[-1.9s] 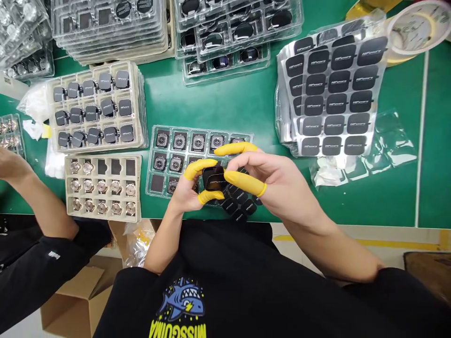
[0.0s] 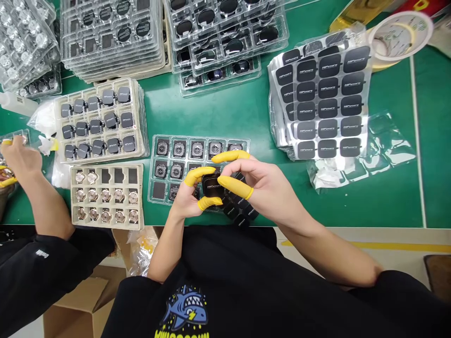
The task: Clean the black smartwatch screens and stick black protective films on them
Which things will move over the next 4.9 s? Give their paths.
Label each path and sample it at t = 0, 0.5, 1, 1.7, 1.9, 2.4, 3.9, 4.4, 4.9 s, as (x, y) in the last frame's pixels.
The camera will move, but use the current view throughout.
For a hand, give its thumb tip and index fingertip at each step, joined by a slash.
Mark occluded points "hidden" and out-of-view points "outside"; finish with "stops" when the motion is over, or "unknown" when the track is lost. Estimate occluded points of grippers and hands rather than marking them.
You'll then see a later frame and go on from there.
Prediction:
black square smartwatch: (212, 186) (211, 186) (211, 184) (213, 187) (214, 189) (189, 182) (158, 190) stops
black protective film: (213, 184) (211, 185) (211, 184) (213, 186) (214, 189) (189, 181) (158, 190) stops
clear sheet of black films: (237, 206) (237, 206) (237, 206) (237, 206) (237, 206) (233, 202) (236, 196) stops
left hand: (217, 211)/(210, 171) (215, 211)/(210, 170) (216, 210)/(209, 171) (215, 205)/(214, 173) (216, 203)/(215, 172) (183, 182)/(186, 172) (26, 157)/(34, 136) unknown
right hand: (214, 180)/(218, 181) (214, 178)/(216, 176) (212, 194)/(216, 173) (208, 187)/(216, 187) (208, 180)/(218, 185) (224, 176)/(218, 176) (262, 180)/(258, 177) stops

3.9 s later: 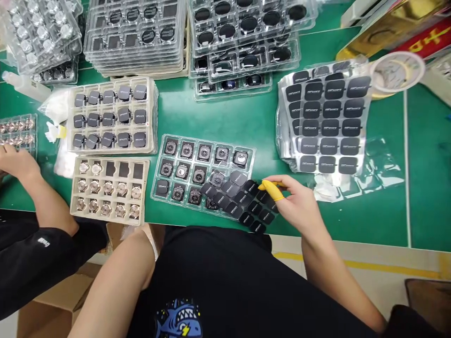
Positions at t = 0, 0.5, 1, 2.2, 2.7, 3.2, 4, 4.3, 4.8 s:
black square smartwatch: (166, 168) (166, 168) (166, 168) (188, 184) (220, 197) (221, 194) (219, 196) (224, 196) (219, 195)
clear sheet of black films: (240, 200) (240, 199) (241, 200) (233, 201) (234, 190) (235, 181) (242, 188) (244, 199) (244, 199)
right hand: (266, 187)/(262, 184) (266, 188)/(258, 182) (268, 189)/(260, 183) (241, 194)/(229, 183) unknown

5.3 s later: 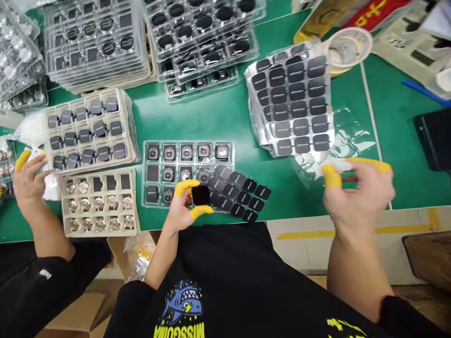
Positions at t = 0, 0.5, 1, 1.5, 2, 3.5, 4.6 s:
black square smartwatch: (201, 195) (202, 205) (192, 198) (195, 203) (188, 201) (185, 199) (191, 206)
small white wipe: (338, 166) (205, 216) (217, 181) (194, 194) (222, 190) (213, 178) (197, 216)
left hand: (213, 211)/(197, 185) (209, 227)/(205, 194) (202, 214)/(191, 186) (205, 224)/(196, 189) (194, 225)/(186, 188) (194, 222)/(182, 187) (196, 230)/(190, 191)
right hand: (320, 164)/(331, 167) (210, 210)/(200, 215) (220, 179)/(217, 182) (195, 196)/(189, 197) (222, 187)/(216, 192) (211, 178)/(208, 181) (195, 214)/(190, 214)

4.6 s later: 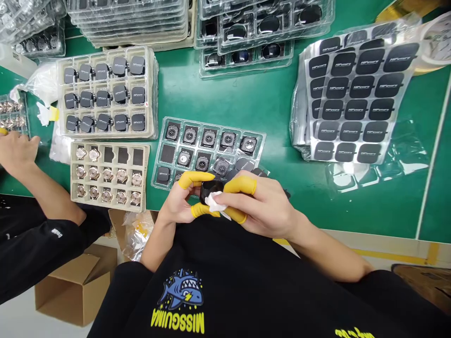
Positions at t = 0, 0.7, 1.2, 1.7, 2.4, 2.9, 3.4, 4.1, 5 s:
black square smartwatch: (211, 192) (206, 194) (210, 196) (214, 202) (205, 193) (207, 190) (203, 188) (204, 175) (206, 195)
clear sheet of black films: (247, 178) (247, 178) (247, 178) (247, 178) (244, 182) (251, 188) (256, 189) (242, 185) (239, 192)
small white wipe: (217, 204) (239, 188) (243, 198) (215, 202) (268, 117) stops
left hand: (213, 218)/(211, 176) (211, 223)/(204, 178) (213, 232)/(209, 181) (223, 231)/(218, 187) (210, 209)/(203, 182) (225, 208)/(222, 183) (221, 203)/(217, 180) (204, 191)/(205, 165) (208, 221)/(210, 183)
right hand: (217, 202)/(211, 200) (233, 183)/(232, 186) (237, 193)/(235, 195) (217, 200)/(208, 199) (216, 184)/(220, 157) (221, 191)/(223, 164) (221, 179)/(232, 153) (219, 190)/(230, 163) (223, 179)/(224, 182)

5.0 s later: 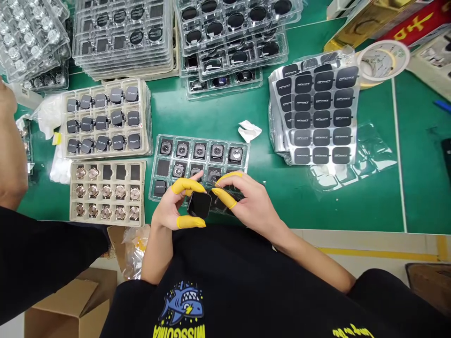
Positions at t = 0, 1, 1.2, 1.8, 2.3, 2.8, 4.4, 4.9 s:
black square smartwatch: (199, 205) (199, 201) (191, 196) (195, 203) (197, 201) (193, 208) hidden (206, 214)
clear sheet of black films: (229, 200) (224, 205) (221, 203) (224, 203) (225, 211) (219, 206) (223, 214) (222, 205)
left hand: (203, 230)/(202, 194) (202, 238)/(200, 187) (198, 224)/(194, 182) (199, 223)/(193, 191) (202, 223)/(195, 191) (198, 229)/(195, 196) unknown
right hand: (215, 189)/(217, 191) (213, 183)/(209, 167) (206, 186)/(208, 175) (207, 185)/(217, 192) (205, 201)/(210, 204) (205, 196)/(211, 206) (220, 182)/(222, 188) (221, 175)/(220, 180)

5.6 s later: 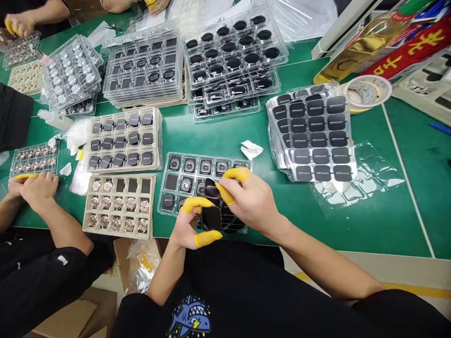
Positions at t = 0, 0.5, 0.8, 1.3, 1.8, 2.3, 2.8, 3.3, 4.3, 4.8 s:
black square smartwatch: (211, 219) (204, 219) (203, 218) (201, 220) (187, 214) (206, 209) stops
black protective film: (212, 189) (211, 193) (212, 194) (213, 201) (215, 213) (229, 204) (207, 211) stops
left hand: (218, 240)/(208, 207) (212, 240)/(204, 207) (211, 241)/(204, 208) (206, 242)/(201, 209) (188, 231)/(189, 204) (211, 233)/(204, 197) (209, 237)/(209, 195) (208, 236)/(210, 195) stops
right hand: (224, 183)/(216, 187) (222, 196)/(214, 201) (222, 196)/(217, 200) (224, 204)/(221, 210) (229, 213)/(227, 219) (237, 204)/(240, 208) (212, 208)/(223, 213) (213, 205)/(220, 210) stops

